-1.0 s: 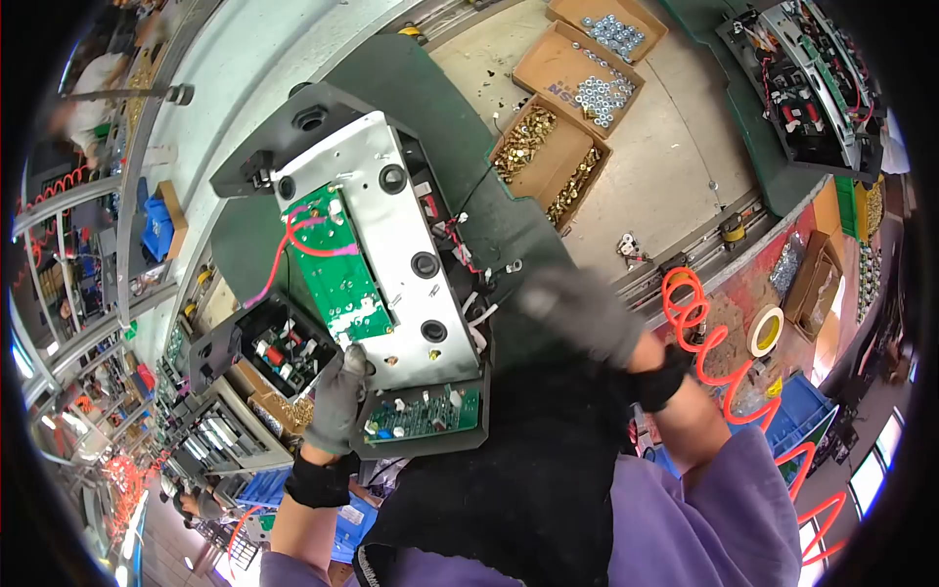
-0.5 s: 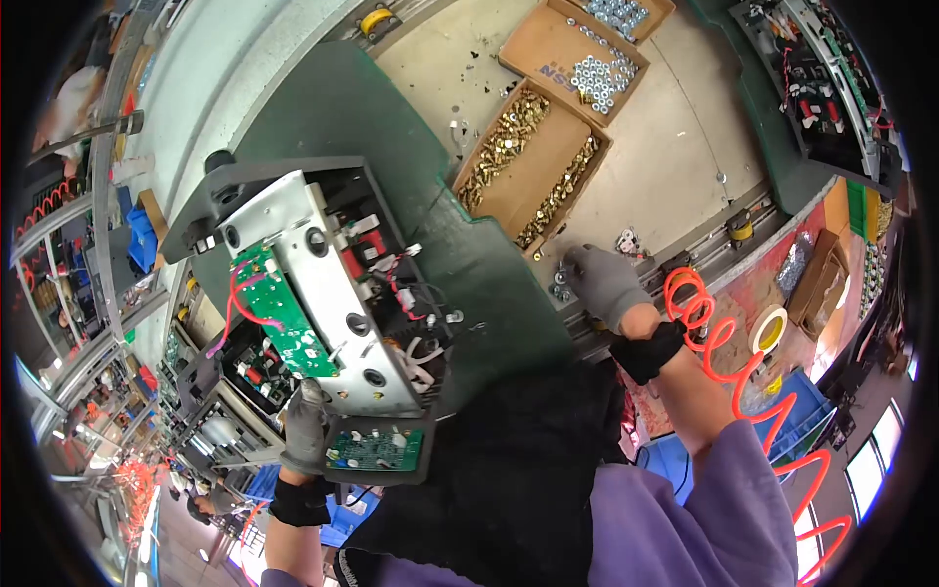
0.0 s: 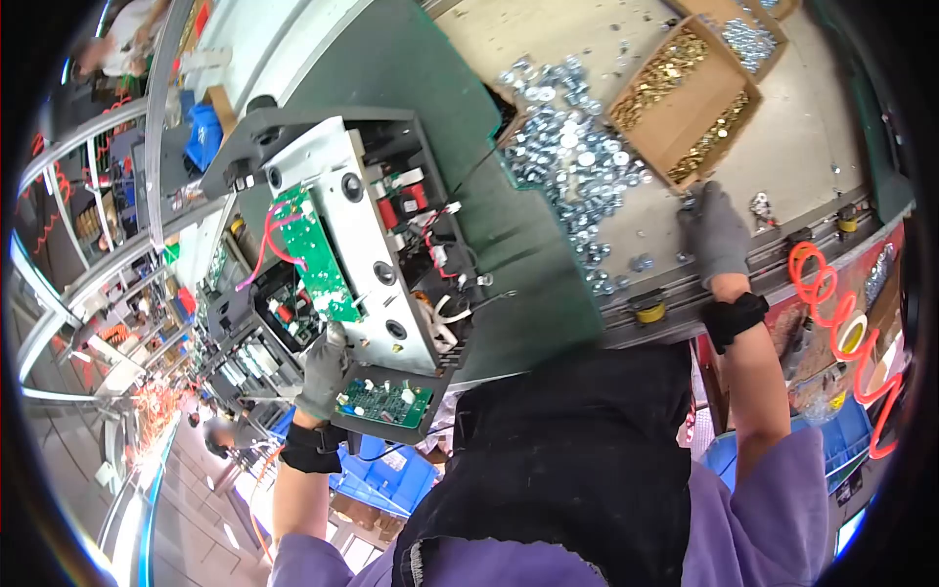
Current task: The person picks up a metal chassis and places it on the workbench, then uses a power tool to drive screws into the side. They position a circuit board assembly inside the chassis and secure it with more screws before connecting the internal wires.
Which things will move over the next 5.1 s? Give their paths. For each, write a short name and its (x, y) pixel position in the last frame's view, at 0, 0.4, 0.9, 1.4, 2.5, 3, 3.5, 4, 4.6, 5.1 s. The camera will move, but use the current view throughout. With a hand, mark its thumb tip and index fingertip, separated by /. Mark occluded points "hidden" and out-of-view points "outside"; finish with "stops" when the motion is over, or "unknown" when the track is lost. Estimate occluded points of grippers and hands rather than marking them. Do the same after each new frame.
metal chassis with green circuit boards: (359, 270) (361, 263) (366, 248) (356, 247) (354, 239) (368, 248) (375, 255) (380, 257) (374, 250) (379, 249)
small silver fastener: (687, 201) (651, 223) hidden hidden hidden hidden hidden hidden hidden hidden
left hand: (353, 356)/(341, 321) (352, 355)/(341, 316) (351, 350)/(342, 313) (348, 332)/(345, 323) (335, 319)/(336, 323) (329, 319)/(341, 331) (325, 329)/(337, 335) (341, 320)/(350, 323) (326, 318)/(344, 314) (328, 315)/(345, 319)
right hand: (689, 211)/(702, 193) (642, 237)/(642, 214) (473, 302)/(462, 296) (461, 300)/(458, 299) (452, 297)/(443, 290) (456, 305)/(438, 295) (443, 307)/(427, 297) (439, 303)/(441, 291) (449, 304)/(427, 293) (447, 310)/(431, 299)

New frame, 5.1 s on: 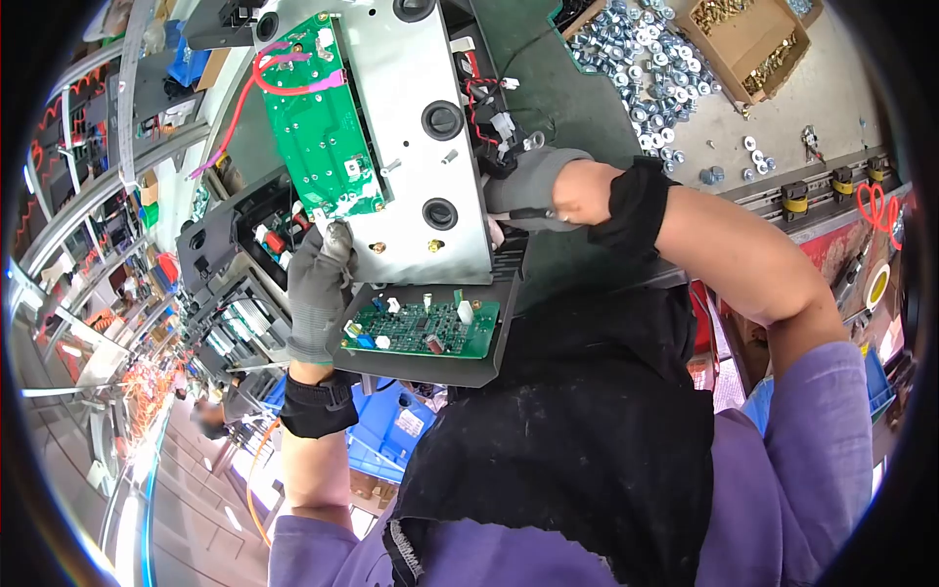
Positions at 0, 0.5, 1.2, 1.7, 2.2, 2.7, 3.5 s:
metal chassis with green circuit boards: (406, 131) (404, 133) (396, 132) (388, 130) (392, 126) (408, 133) (383, 147)
left hand: (332, 221)/(354, 231) (340, 223)/(357, 238) (330, 227)/(348, 229) (325, 231)/(343, 235) (326, 224)/(349, 229) (340, 234)/(356, 241) (351, 240)/(378, 258)
right hand: (500, 208)/(475, 198) (477, 196)/(489, 187) (478, 197)/(484, 190) (483, 202)/(479, 181) (486, 194)/(480, 176) (489, 197)/(502, 196) outside

